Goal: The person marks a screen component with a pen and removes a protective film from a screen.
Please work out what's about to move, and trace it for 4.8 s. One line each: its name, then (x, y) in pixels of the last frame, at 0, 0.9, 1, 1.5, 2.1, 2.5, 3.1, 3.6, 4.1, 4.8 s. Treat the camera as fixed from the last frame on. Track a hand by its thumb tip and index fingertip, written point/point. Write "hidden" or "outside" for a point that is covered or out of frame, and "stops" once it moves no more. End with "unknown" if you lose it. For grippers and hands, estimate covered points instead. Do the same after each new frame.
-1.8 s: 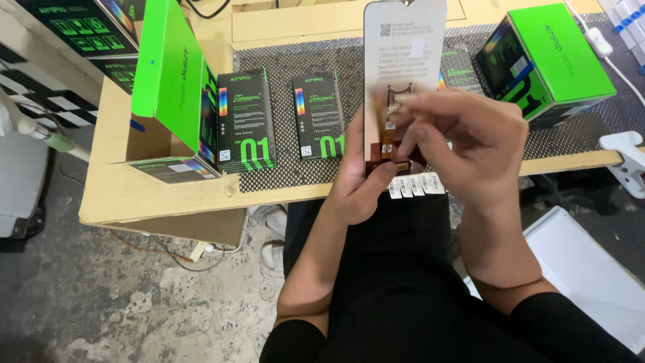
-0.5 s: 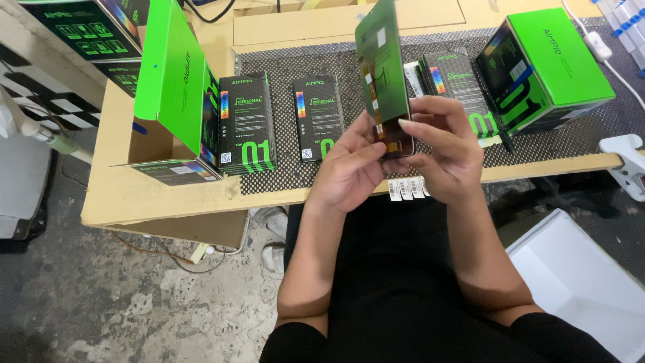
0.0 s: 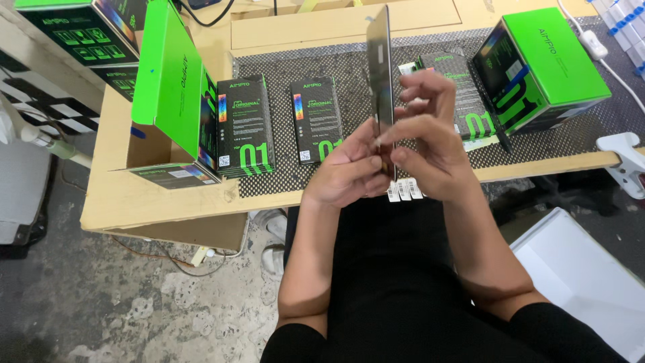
phone screen assembly: (382, 91) (405, 150) (406, 150) (390, 109) (399, 121) (404, 121) (392, 134) (393, 150) (398, 157) (400, 131)
left hand: (383, 164)/(395, 123) (387, 194)/(407, 153) (388, 193)/(410, 160) (360, 166)/(369, 114) (407, 194)/(414, 132) (421, 201)/(427, 190) (416, 174)/(419, 164) (413, 111)/(415, 99) (415, 124)/(414, 101) (385, 178)/(388, 143)
right hand: (392, 150)/(379, 135) (419, 139)/(404, 66) (418, 135)/(403, 65) (412, 132)/(435, 74) (411, 128)/(400, 96) (408, 132)/(394, 95) (395, 144)/(383, 108) (391, 163)/(386, 124) (397, 170)/(396, 126) (395, 146)/(440, 76)

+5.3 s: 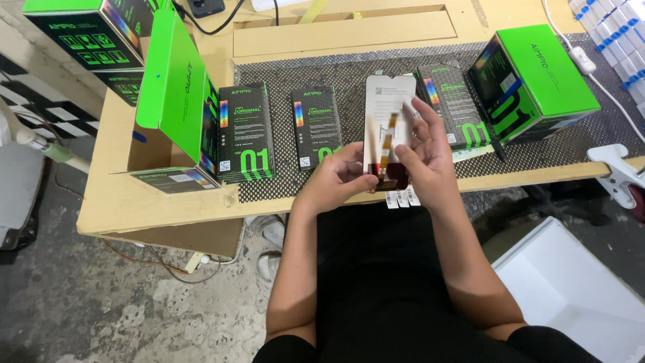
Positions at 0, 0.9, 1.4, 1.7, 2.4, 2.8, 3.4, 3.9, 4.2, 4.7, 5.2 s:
phone screen assembly: (388, 131) (391, 108) (402, 105) (399, 113) (397, 135) (400, 123) (389, 139) (392, 156) (382, 143) (372, 136) (371, 146)
clear protective film with green logo: hidden (391, 108) (402, 105) (399, 113) (398, 135) (381, 152) (393, 211) (392, 223) (388, 209) (382, 198) (380, 210)
left hand: (378, 181)/(379, 150) (388, 171)/(379, 131) (363, 163)/(363, 141) (358, 166)/(357, 144) (342, 183)/(342, 157) (342, 188)/(338, 160) (328, 196)/(330, 164) (326, 199)/(326, 166) (321, 177)/(321, 152) (320, 181)/(308, 147) (317, 190)/(305, 153)
right hand: (399, 148)/(419, 99) (386, 149)/(392, 119) (404, 145)/(413, 120) (467, 87)/(460, 79) (479, 124)/(487, 136) (385, 176)/(390, 183) (469, 197)/(466, 199) (475, 225)/(466, 218) (452, 209)/(451, 204) (442, 191)/(441, 191) (443, 199)/(442, 199)

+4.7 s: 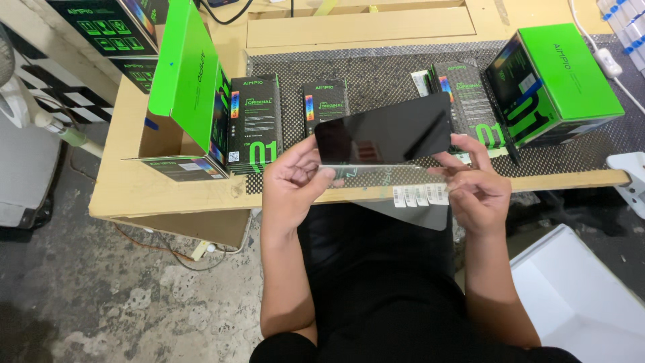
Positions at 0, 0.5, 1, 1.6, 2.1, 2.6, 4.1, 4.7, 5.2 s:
phone screen assembly: (384, 131) (383, 141) (387, 139) (385, 141) (383, 144) (387, 147) (393, 160) (395, 167) (397, 170)
clear protective film with green logo: (391, 195) (388, 207) (387, 204) (383, 207) (383, 208) (387, 159) (393, 162) (395, 165) (397, 168)
left hand: (329, 174)/(319, 139) (325, 183)/(315, 145) (329, 177)/(326, 146) (327, 175)/(325, 145) (327, 180)/(323, 147) (329, 175)/(325, 145) (327, 181)/(328, 149) (329, 189)/(332, 158) (335, 185)/(335, 148)
right hand: (452, 191)/(452, 191) (453, 199)/(452, 199) (454, 201)/(454, 201) (452, 210)/(452, 208) (457, 209)/(454, 206) (465, 181)/(461, 180) (465, 184)/(468, 179) (473, 183)/(472, 180) (473, 168)/(472, 165)

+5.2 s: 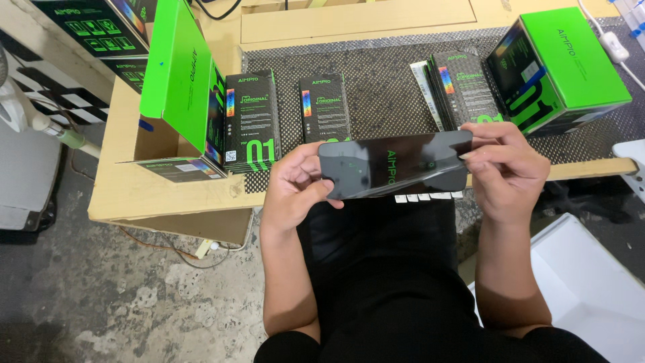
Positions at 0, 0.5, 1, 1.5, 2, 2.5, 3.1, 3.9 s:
phone screen assembly: (395, 164) (394, 173) (397, 178) (398, 137) (396, 132) (393, 134) (390, 139) (386, 125)
clear protective film with green logo: (395, 162) (394, 165) (399, 159) (401, 114) (400, 107) (396, 112) (394, 117) (386, 122)
left hand: (332, 181)/(331, 144) (328, 167)/(334, 163) (332, 162)/(336, 172) (331, 118)/(327, 134) (323, 111)/(323, 125) (322, 121)/(314, 138) (322, 123)/(322, 138) (327, 129)/(330, 133)
right hand: (474, 160)/(472, 157) (468, 145)/(466, 147) (469, 132)/(471, 129) (497, 80)/(496, 78) (491, 72)/(495, 69) (487, 71)/(489, 70) (482, 76)/(479, 75) (502, 161)/(505, 161)

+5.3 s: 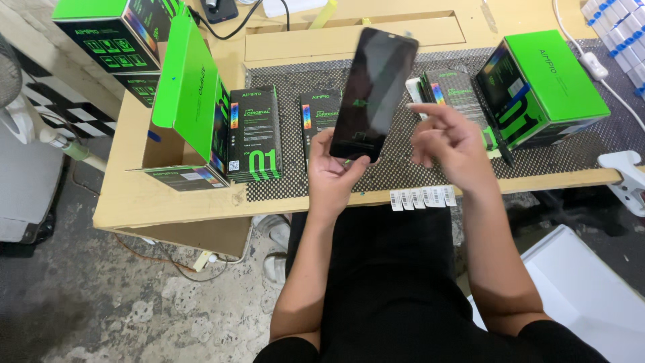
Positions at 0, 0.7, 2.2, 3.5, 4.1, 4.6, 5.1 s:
phone screen assembly: (373, 96) (356, 107) (365, 114) (367, 116) stops
clear protective film with green logo: (373, 96) (356, 107) (365, 114) (367, 116) stops
left hand: (365, 157)/(339, 133) (375, 160)/(350, 131) (380, 170)/(354, 137) stops
right hand: (422, 134)/(415, 107) (369, 157)/(368, 136) (382, 143)/(371, 144) (384, 150)/(371, 147) stops

